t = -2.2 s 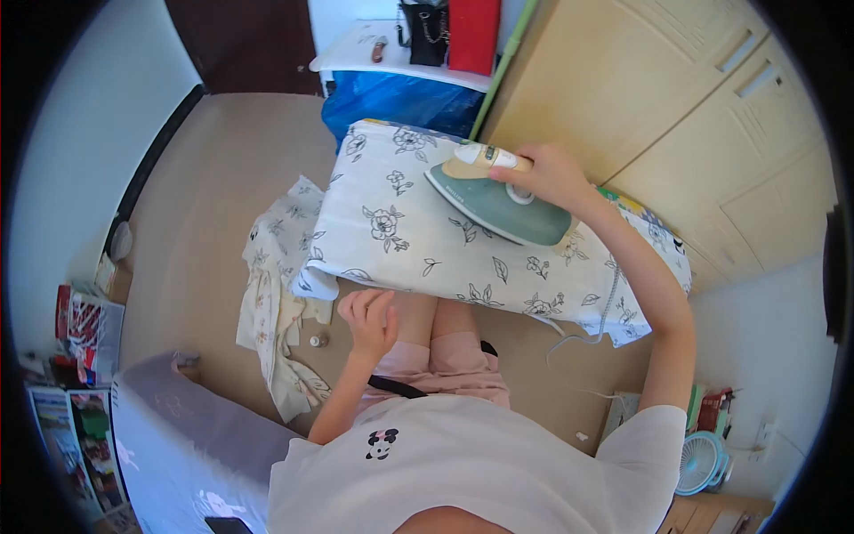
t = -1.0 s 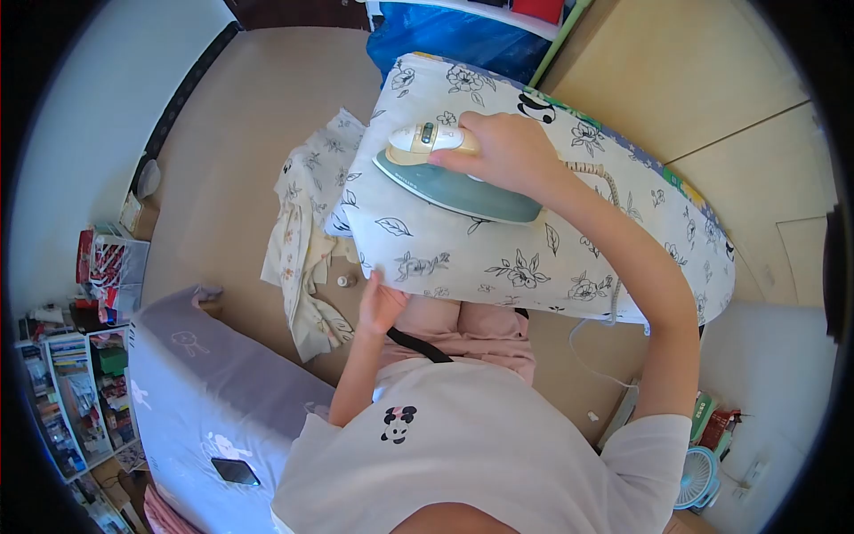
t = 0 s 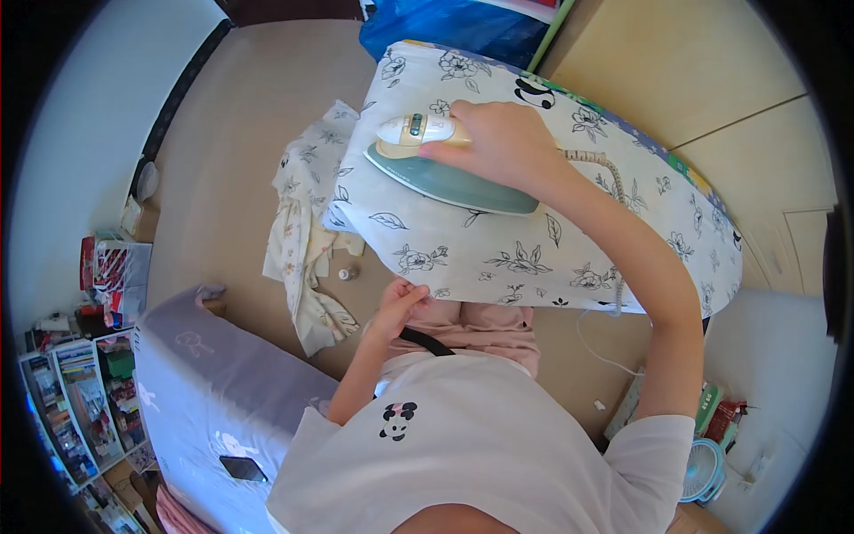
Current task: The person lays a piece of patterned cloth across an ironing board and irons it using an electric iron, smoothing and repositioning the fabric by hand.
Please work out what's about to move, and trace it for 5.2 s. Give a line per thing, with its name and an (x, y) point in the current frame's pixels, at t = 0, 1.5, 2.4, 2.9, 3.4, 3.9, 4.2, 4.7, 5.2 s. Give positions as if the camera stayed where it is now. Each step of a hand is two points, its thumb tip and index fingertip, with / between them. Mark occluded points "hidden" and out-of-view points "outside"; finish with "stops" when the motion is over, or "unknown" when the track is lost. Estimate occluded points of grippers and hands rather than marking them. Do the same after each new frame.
green and cream electric iron: (451, 167) (453, 170) (453, 171) (453, 169) (453, 168) (453, 168) (450, 169) (477, 146) (547, 123)
white floral patterned cloth: (504, 238) (507, 242) (506, 239) (505, 238) (504, 238) (505, 238) (505, 229) (500, 229) (497, 215)
left hand: (423, 288)/(424, 281) (438, 296)/(440, 281) (389, 279)/(399, 281) (363, 280)/(368, 279) (366, 281)/(370, 286) (370, 282)/(372, 284) (369, 277)/(378, 265) (370, 257)/(382, 243) (365, 261)/(375, 248)
right hand: (429, 157)/(460, 129) (426, 157)/(460, 129) (427, 159)/(462, 131) (426, 158)/(462, 130) (427, 157)/(460, 128) (429, 156)/(462, 129) (431, 158)/(463, 128) (464, 126)/(490, 109) (569, 59)/(563, 72)

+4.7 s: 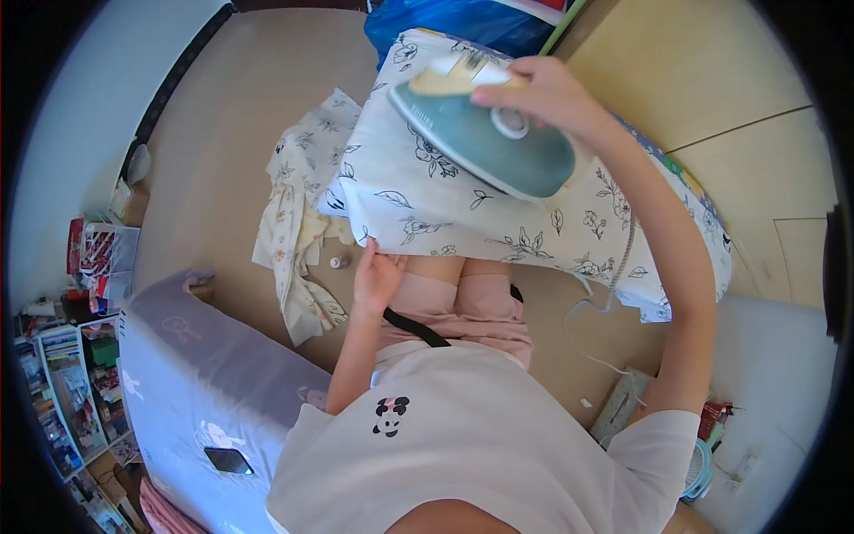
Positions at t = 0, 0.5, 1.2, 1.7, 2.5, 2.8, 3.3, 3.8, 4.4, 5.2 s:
green and cream electric iron: (488, 129) (554, 114) (475, 72) (476, 70) (476, 80) stops
white floral patterned cloth: (500, 216) (500, 202) (504, 181) (500, 181) (554, 186) (552, 186) (546, 185) (492, 177) (472, 172) (431, 162)
left hand: (369, 240)/(382, 226) (363, 244)/(373, 231) (367, 248)/(378, 236) (362, 245)/(374, 235) (500, 253)/(513, 241) (528, 250)/(543, 244) (542, 255)/(554, 247) (535, 255)/(551, 243) (433, 214)/(445, 193) (399, 219)/(409, 201)
right hand: (480, 107)/(502, 96) (579, 56)/(572, 68) (458, 31)/(472, 41) (465, 36)/(479, 38) (684, 193)/(687, 191) (687, 186)/(689, 191) (688, 183)/(690, 185) (694, 176)/(697, 176) (703, 177)/(707, 178) (703, 186)/(711, 182)

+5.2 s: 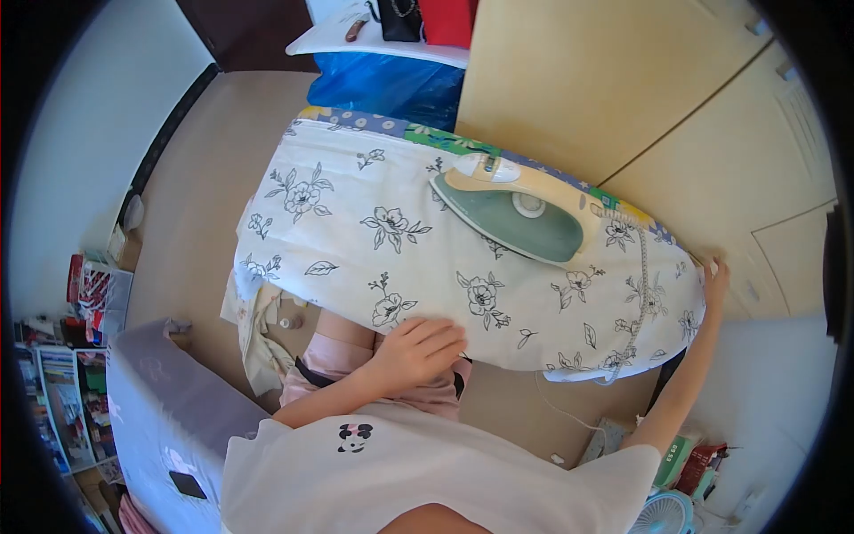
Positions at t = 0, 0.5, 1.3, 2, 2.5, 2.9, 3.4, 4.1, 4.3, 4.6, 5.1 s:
green and cream electric iron: (516, 208) (516, 208) (516, 208) (525, 185) (609, 205) (545, 234) (540, 225) (510, 217) (506, 207) (497, 194) (480, 183)
white floral patterned cloth: (456, 264) (435, 258) (451, 258) stops
left hand: (447, 356)/(458, 343) (253, 256)/(253, 241) (316, 188)/(315, 151) stops
right hand: (706, 268)/(714, 262) (685, 343)/(673, 342) (520, 215)/(535, 165) (520, 161)/(553, 146) (608, 180)/(638, 182) (541, 226)/(574, 203) (532, 213)/(568, 196) (504, 211)/(540, 189) (498, 200)/(533, 180) (486, 180)/(525, 166) (464, 166)/(506, 151)

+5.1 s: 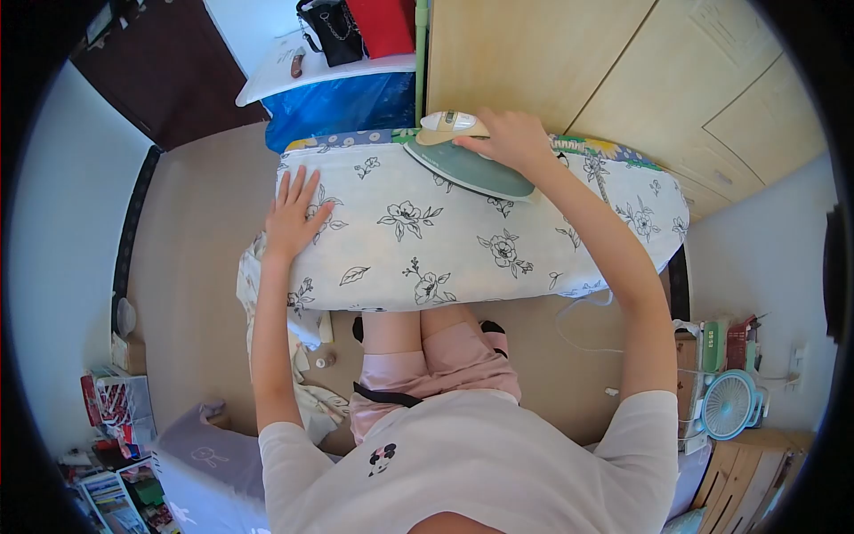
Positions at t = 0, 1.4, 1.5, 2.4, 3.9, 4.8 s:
green and cream electric iron: (470, 159) (424, 163) (422, 167) (401, 161) (384, 154) (381, 156)
left hand: (330, 207)/(316, 173) (322, 201)/(307, 172) (317, 198)/(306, 172) (302, 194)/(297, 173) (290, 195)/(277, 180) (290, 196)/(278, 180)
right hand: (458, 145)/(485, 125) (410, 156)/(436, 124) (408, 163)/(431, 130) (386, 156)/(410, 126) (368, 141)/(399, 118) (362, 144)/(393, 117)

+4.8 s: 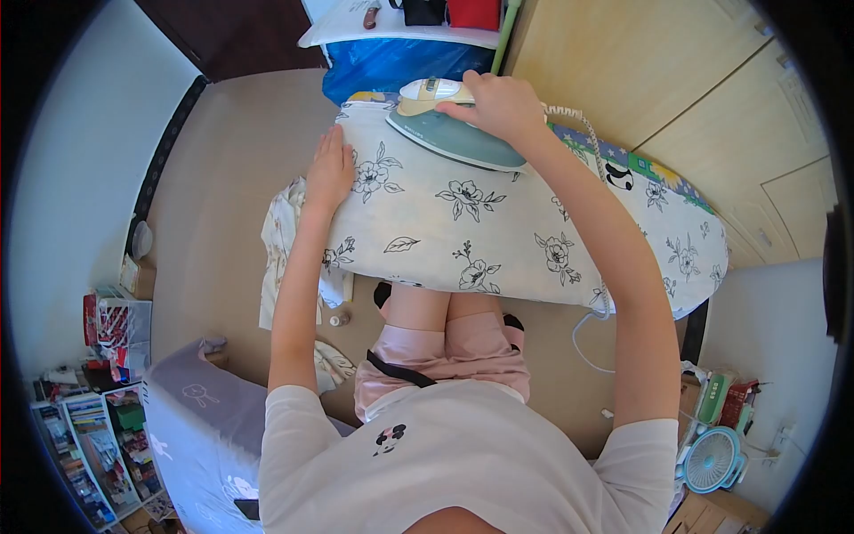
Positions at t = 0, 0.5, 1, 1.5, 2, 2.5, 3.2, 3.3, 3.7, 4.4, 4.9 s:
right hand: (441, 111)/(478, 91) (441, 111)/(478, 91) (445, 93)/(474, 94) (451, 77)/(480, 98) (452, 76)/(482, 98) (455, 72)/(477, 98) (450, 76)/(468, 94) (450, 78)/(468, 98) (450, 79)/(468, 95) (439, 84)/(467, 99) (443, 83)/(474, 98)

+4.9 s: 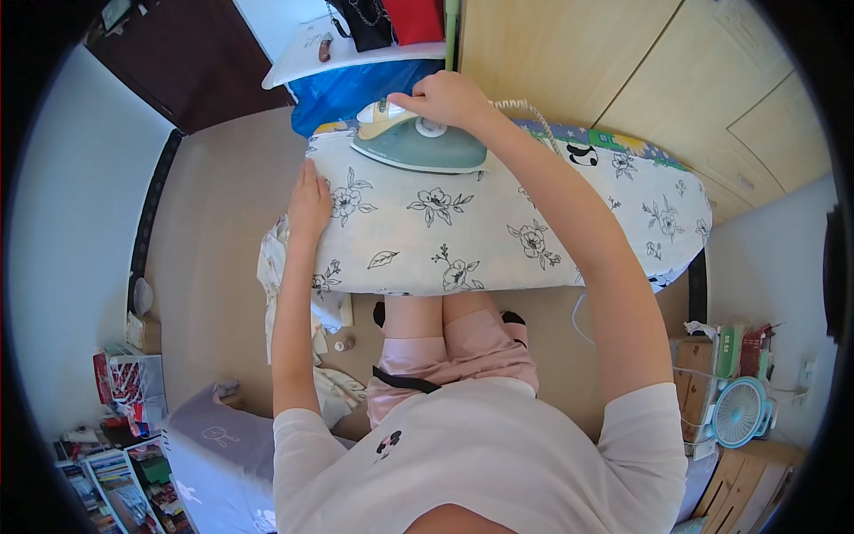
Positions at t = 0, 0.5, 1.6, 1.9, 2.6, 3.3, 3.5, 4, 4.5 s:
green and cream electric iron: (420, 139) (421, 139) (419, 139) (433, 141) (593, 155) (450, 156) (406, 164) (390, 160) (406, 156)
left hand: (320, 178)/(308, 161) (322, 178)/(308, 160) (326, 174)/(316, 152) (327, 176)/(319, 156) (326, 176)/(318, 156) (312, 170)/(305, 165) (311, 170)/(305, 165) (322, 175)/(305, 168) (318, 164)/(327, 153)
right hand: (392, 102)/(425, 110) (395, 101)/(424, 109) (395, 121)/(413, 103) (412, 123)/(423, 102) (583, 128)/(600, 114) (429, 141)/(456, 112) (384, 155)/(413, 128) (357, 143)/(386, 120) (575, 150)/(578, 133)

